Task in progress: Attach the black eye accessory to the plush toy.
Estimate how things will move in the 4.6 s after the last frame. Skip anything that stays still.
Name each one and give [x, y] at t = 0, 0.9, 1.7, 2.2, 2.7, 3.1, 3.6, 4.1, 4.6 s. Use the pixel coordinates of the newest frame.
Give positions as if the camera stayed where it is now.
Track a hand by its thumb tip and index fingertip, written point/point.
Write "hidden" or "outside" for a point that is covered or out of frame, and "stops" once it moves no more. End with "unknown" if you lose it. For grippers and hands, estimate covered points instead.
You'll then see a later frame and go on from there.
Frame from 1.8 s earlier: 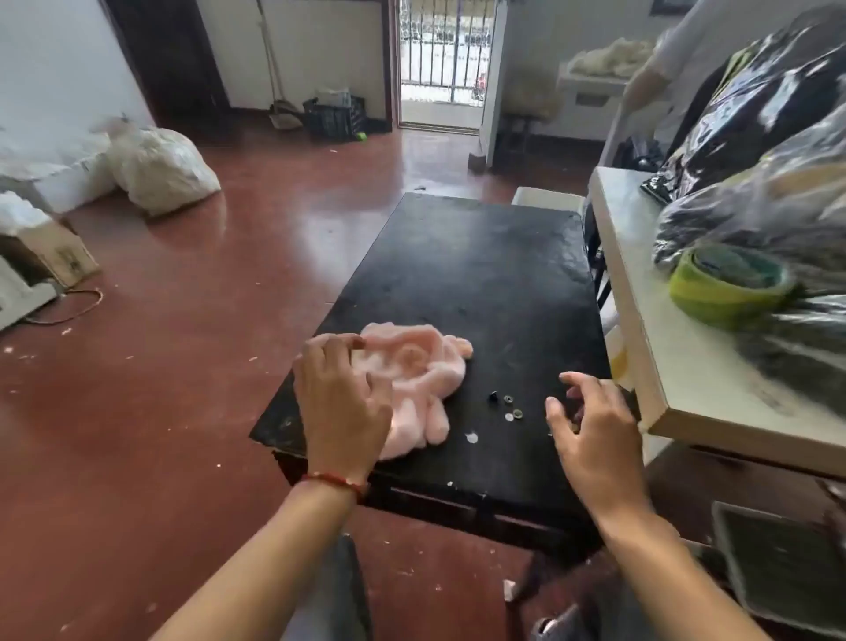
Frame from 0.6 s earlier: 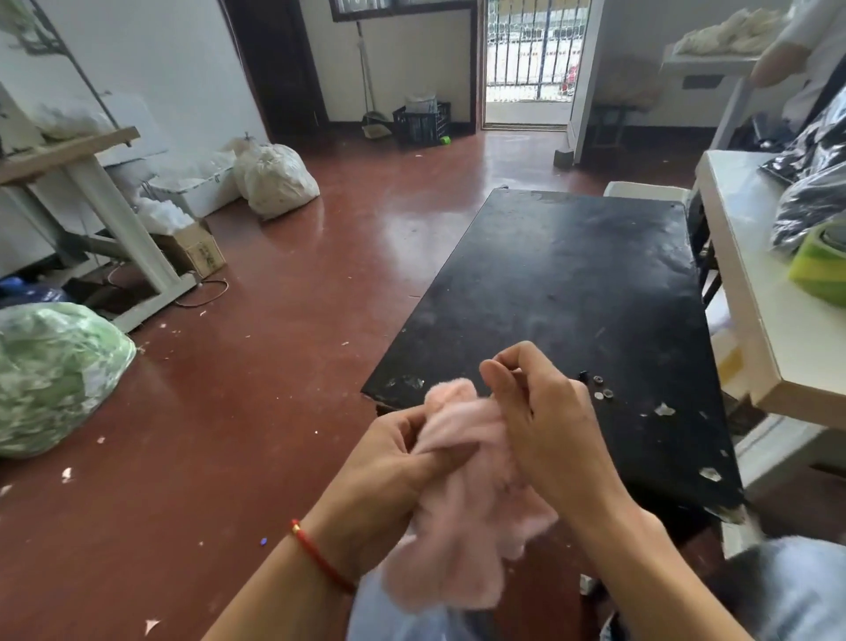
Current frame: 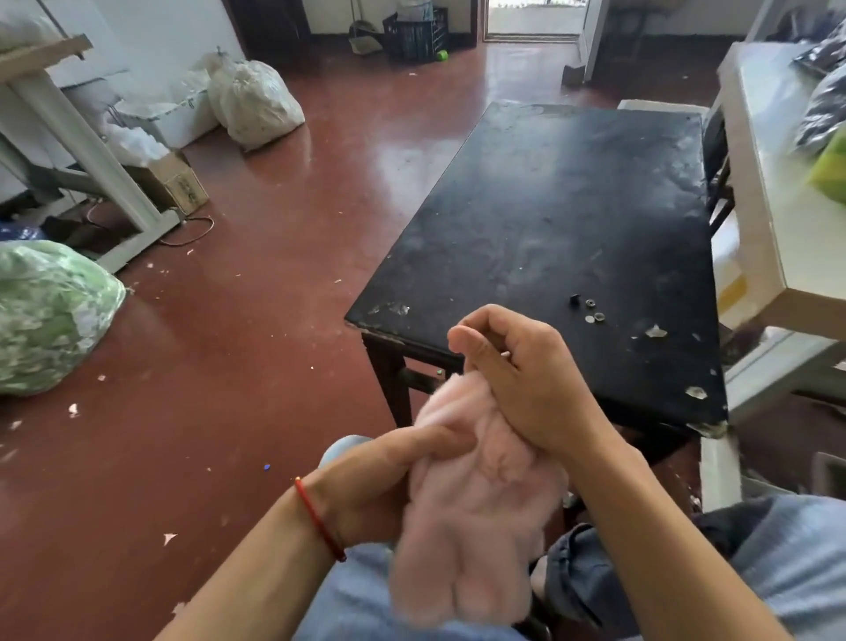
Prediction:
pink plush toy: [476, 502] [444, 458] [460, 459] [459, 489] [449, 530] [475, 496] [498, 439] [511, 448] [502, 515]
black plastic toy eye: hidden [493, 448] [494, 466] [485, 487] [474, 512] [480, 466] [486, 417] [500, 425] hidden
small metal washer: [599, 317] [599, 317] [599, 317] [599, 317] [599, 317] [599, 317] [599, 317] [566, 376] [514, 466]
left hand: [478, 452]/[512, 461] [446, 445]/[459, 426] [482, 464]/[485, 456] [479, 469]/[486, 442] [474, 512]/[485, 483] [459, 473]/[468, 488] [490, 444]/[485, 434] [501, 434]/[488, 430] [499, 476]/[502, 472]
right hand: [453, 330]/[455, 350] [500, 458]/[485, 430] [493, 481]/[494, 455] [484, 482]/[506, 446] [459, 533]/[476, 413] [472, 496]/[470, 457] [606, 311]/[618, 302] [551, 365]/[549, 361] [522, 478]/[514, 457]

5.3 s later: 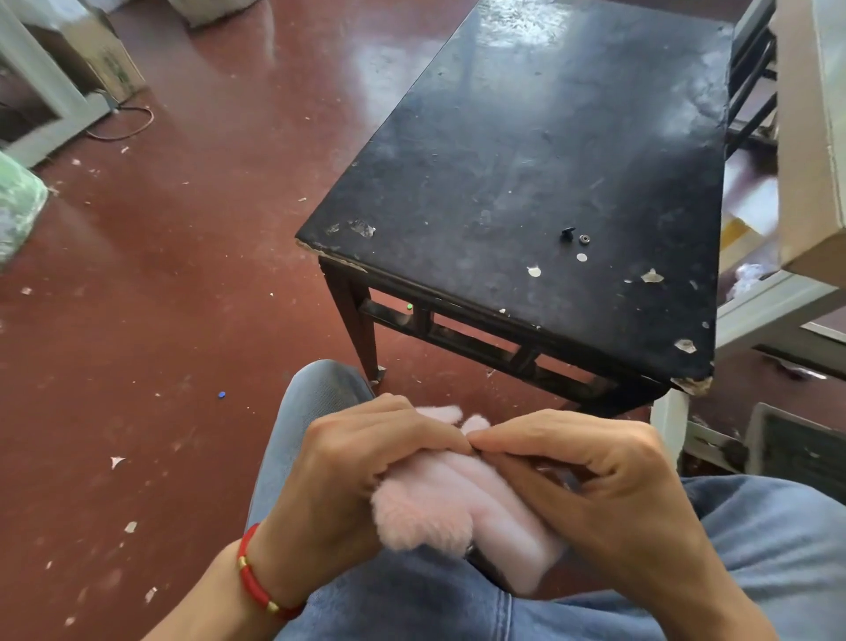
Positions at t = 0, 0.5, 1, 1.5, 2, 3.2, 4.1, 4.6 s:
pink plush toy: [463, 500] [478, 499] [489, 436] [444, 356] [451, 378] [424, 406] [425, 441] [439, 471]
black plastic toy eye: hidden hidden [484, 394] [425, 311] hidden hidden hidden hidden
black plastic toy eye: [567, 234] [567, 234] [567, 234] [559, 266] [550, 307] [480, 404] hidden hidden
left hand: [466, 465]/[460, 450] [456, 457]/[470, 447] [472, 404]/[488, 384] [432, 307]/[470, 295] [473, 352]/[486, 345] [459, 389]/[470, 374] [448, 465]/[444, 439] [453, 489]/[441, 440]
right hand: [491, 454]/[477, 434] [506, 455]/[490, 440] [574, 359]/[558, 335] [567, 221]/[565, 209] [559, 302]/[553, 300] [489, 408]/[490, 397] [448, 455]/[460, 355] [463, 446]/[470, 439]

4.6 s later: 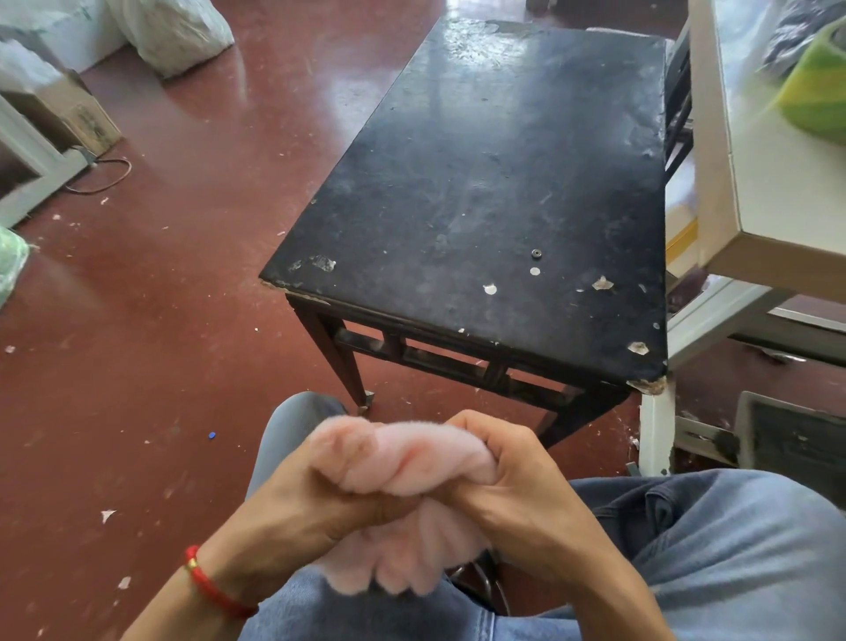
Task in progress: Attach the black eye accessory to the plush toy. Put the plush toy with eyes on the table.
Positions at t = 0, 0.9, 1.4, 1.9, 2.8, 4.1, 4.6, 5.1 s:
pink plush toy: [403, 496] [413, 434] [408, 477] [403, 491] [420, 494] [414, 473] [406, 494] [427, 445]
black plastic toy eye: hidden hidden hidden hidden hidden hidden [398, 459] [401, 419]
black plastic toy eye: hidden [420, 406] hidden hidden hidden [441, 449] [456, 445] [471, 407]
small metal washer: [535, 254] [536, 250] [438, 429] hidden hidden hidden hidden hidden
left hand: [417, 513]/[406, 465] [421, 430]/[414, 411] [439, 452]/[431, 437] [437, 470]/[427, 466] [402, 467]/[418, 453] [433, 444]/[450, 450] [377, 381]/[437, 422] [387, 332]/[440, 364]
right hand: [425, 468]/[432, 461] [534, 248]/[537, 250] [451, 430]/[444, 430] [446, 450]/[440, 448] [446, 453]/[421, 413] [447, 459]/[437, 423] [458, 448]/[447, 425] [498, 375]/[472, 371]

